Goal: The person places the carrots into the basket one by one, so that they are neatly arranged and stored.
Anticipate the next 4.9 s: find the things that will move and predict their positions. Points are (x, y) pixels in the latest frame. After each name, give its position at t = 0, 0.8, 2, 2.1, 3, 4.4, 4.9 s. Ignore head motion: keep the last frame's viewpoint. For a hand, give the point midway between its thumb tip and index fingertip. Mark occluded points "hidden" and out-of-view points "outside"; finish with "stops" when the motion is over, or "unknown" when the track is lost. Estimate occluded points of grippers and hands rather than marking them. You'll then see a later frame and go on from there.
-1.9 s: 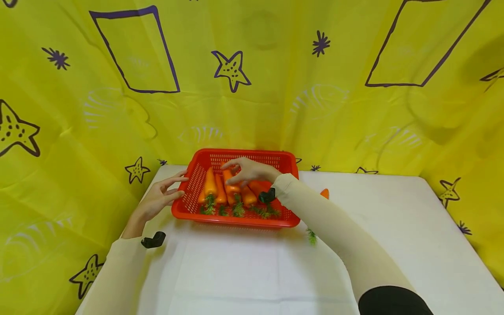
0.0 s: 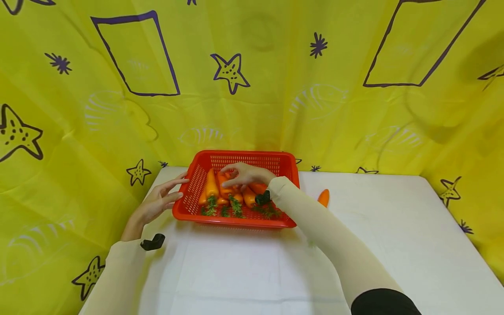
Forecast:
orange carrot with green leaves: (323, 200) (323, 200) (323, 200) (323, 200) (318, 207) (322, 206) (329, 192)
right hand: (224, 180) (270, 169) (340, 194) (338, 195) (320, 203) (323, 203) (331, 191)

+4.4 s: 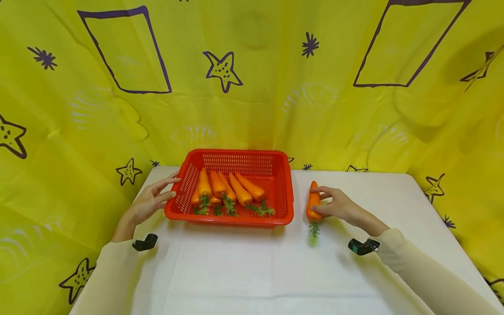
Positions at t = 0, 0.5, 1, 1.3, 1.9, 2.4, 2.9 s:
orange carrot with green leaves: (314, 203) (320, 188) (318, 184) (312, 183) (269, 171) (241, 175) (233, 180)
right hand: (315, 201) (323, 189) (322, 186) (317, 184) (270, 170) (242, 175) (232, 179)

